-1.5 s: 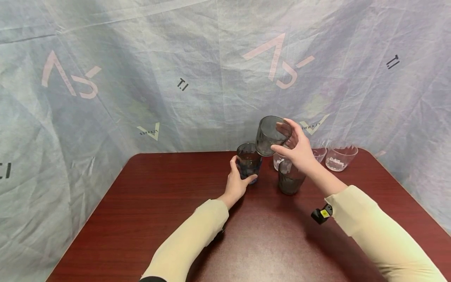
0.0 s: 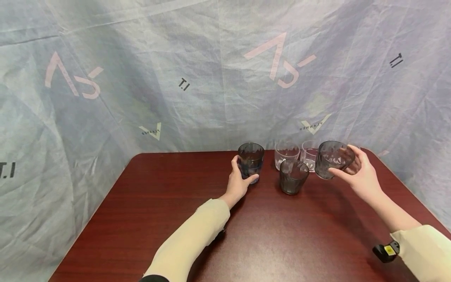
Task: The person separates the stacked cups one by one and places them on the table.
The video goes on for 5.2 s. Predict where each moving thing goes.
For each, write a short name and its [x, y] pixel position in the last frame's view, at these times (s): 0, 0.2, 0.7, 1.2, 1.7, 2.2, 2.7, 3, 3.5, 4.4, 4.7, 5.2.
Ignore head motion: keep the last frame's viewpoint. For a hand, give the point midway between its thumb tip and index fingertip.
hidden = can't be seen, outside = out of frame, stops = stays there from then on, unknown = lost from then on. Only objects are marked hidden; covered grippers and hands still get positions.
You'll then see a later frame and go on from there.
dark gray glass cup: [333, 160] [332, 165] [329, 173] stops
right hand: [340, 157] [339, 162] [336, 170] [334, 172] [334, 170] [319, 156] [272, 152] [260, 152] [256, 151] stops

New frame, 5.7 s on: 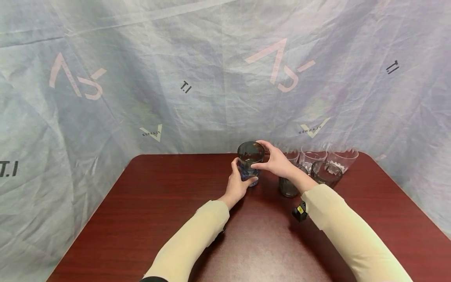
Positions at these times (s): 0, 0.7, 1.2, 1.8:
dark gray glass cup: [250, 157] [258, 147] [287, 141] hidden
right hand: [255, 153] [263, 144] [294, 137] unknown

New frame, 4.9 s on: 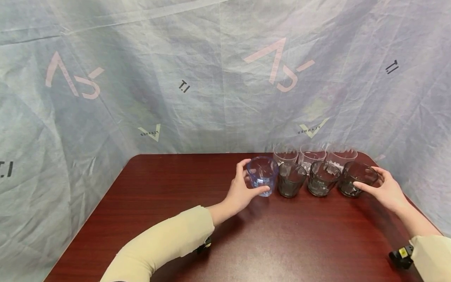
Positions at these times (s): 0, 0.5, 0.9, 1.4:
blue glass cup: [262, 175] [293, 203] [303, 208] hidden
left hand: [261, 174] [291, 201] [302, 204] unknown

